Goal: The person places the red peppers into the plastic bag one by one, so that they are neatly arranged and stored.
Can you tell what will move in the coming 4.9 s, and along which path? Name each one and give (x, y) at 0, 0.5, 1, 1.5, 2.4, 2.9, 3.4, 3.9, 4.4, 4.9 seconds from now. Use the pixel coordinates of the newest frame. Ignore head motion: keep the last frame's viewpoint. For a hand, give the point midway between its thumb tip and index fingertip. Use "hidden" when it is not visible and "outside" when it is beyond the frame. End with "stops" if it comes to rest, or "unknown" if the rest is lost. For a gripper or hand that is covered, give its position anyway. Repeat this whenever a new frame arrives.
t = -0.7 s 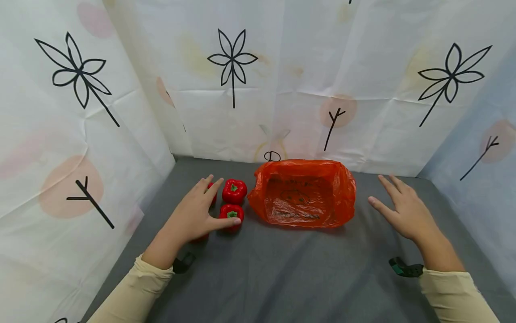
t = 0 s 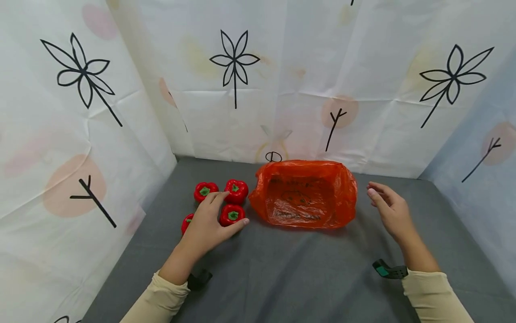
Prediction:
red bell pepper: (232, 216) (232, 216) (232, 216) (234, 216) (233, 216) (238, 221) (254, 223) (279, 213) (295, 199) (304, 193)
left hand: (237, 208) (238, 210) (239, 213) (236, 214) (231, 217) (236, 222) (254, 225) (281, 215) (297, 200) (304, 193)
right hand: (370, 188) (361, 187) (355, 186) (353, 184) stops

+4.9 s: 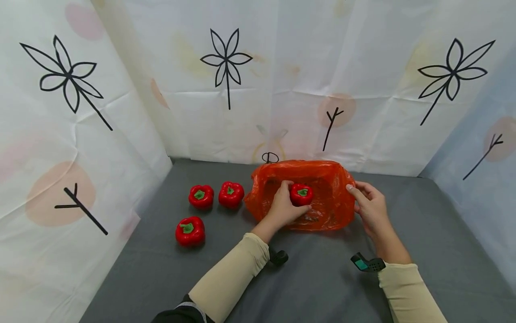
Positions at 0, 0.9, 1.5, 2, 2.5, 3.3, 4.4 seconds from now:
red bell pepper: (301, 195) (309, 188) (311, 188) (312, 190) stops
left hand: (301, 195) (309, 188) (312, 188) (309, 193) (310, 193) (299, 211) (193, 216)

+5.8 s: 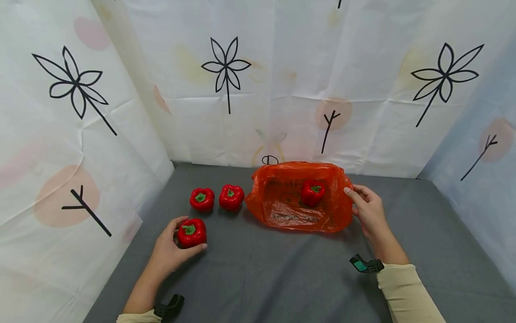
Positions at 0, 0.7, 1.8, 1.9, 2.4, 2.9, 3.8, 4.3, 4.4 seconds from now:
red bell pepper: (192, 233) (205, 229) (277, 209) (281, 206) (287, 199) stops
left hand: (194, 231) (208, 228) (282, 208) (286, 205) (291, 199) (293, 196) (290, 197) stops

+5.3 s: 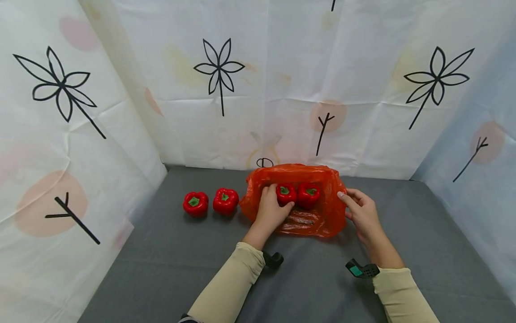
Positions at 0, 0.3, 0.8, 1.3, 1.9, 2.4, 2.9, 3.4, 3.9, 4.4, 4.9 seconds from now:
left hand: (286, 194) (286, 193) (285, 192) (284, 202) (249, 197) (198, 182) (189, 194) (196, 201) stops

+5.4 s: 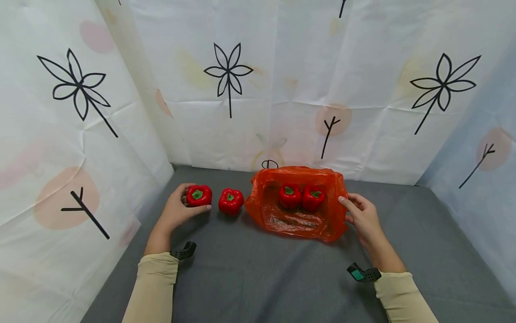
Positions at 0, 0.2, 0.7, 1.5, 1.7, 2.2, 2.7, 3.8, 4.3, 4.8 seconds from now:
red bell pepper: (199, 196) (198, 192) (209, 190) (251, 193) (264, 195) (288, 202) (304, 205) (309, 213) stops
left hand: (200, 195) (200, 192) (211, 190) (255, 195) (267, 196) (292, 204) (308, 207) (312, 214) stops

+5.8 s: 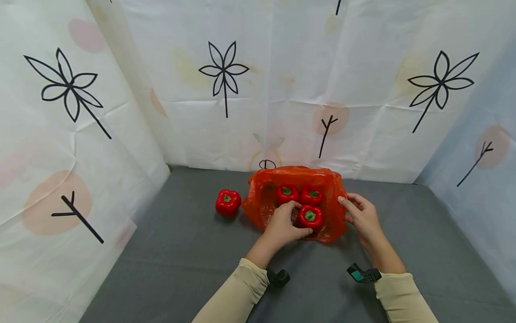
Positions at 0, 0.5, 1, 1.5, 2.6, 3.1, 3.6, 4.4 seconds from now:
left hand: (308, 221) (312, 221) (303, 204) (262, 189) (228, 196) (227, 200) (227, 201) (230, 203)

